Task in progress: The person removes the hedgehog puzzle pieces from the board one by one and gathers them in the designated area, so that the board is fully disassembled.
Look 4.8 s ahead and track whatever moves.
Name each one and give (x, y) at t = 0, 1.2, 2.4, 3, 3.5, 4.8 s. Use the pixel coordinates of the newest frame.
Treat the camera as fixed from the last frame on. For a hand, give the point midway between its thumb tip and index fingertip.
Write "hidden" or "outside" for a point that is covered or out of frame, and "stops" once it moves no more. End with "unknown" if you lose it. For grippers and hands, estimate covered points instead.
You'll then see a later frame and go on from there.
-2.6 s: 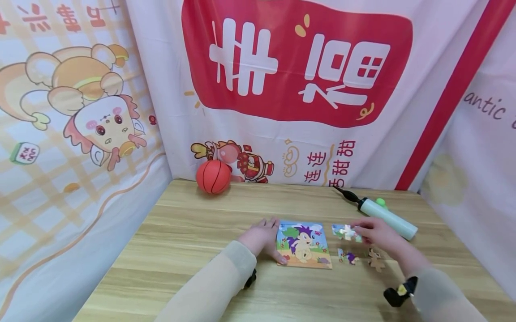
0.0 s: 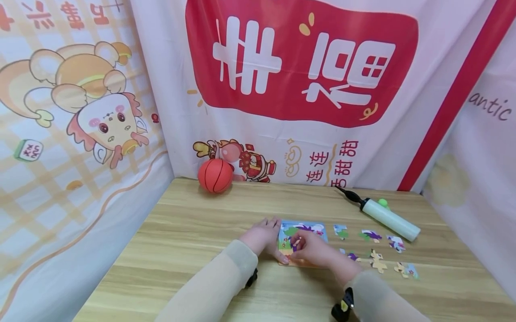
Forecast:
orange corner puzzle piece with red apple: (286, 257) (287, 256) (288, 254) (290, 249) (319, 235) (356, 284)
right hand: (287, 249) (286, 251) (288, 246) (291, 241) (318, 229) (354, 271)

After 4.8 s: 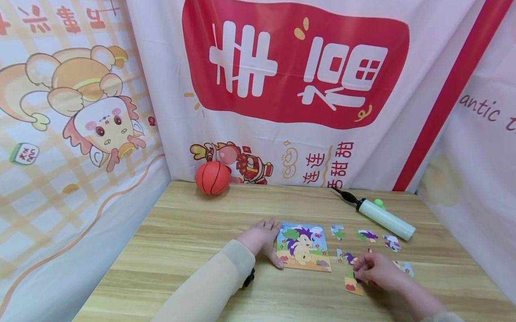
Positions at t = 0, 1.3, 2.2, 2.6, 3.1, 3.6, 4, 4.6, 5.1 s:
cream and orange edge puzzle piece: (302, 261) (302, 261) (303, 256) (302, 255) (317, 242) (361, 243) (378, 272) (386, 290) (385, 290)
right hand: (351, 271) (301, 256) (303, 255) (304, 251) (319, 236) (360, 236) (378, 263) (384, 281) (385, 281)

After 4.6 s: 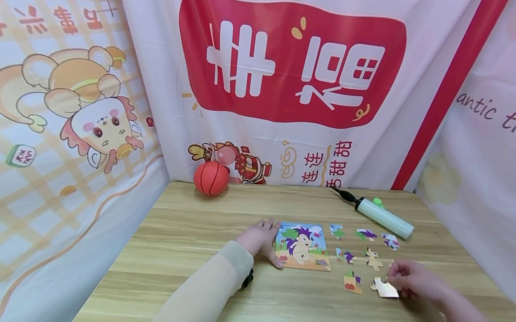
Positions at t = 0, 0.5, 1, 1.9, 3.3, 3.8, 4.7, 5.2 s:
green and orange corner puzzle piece: (320, 261) (320, 261) (320, 261) (320, 261) (318, 255) (341, 244) (389, 278) (418, 299)
right hand: (383, 279) (384, 280) (364, 254) (310, 253) (315, 243) (339, 232) unknown

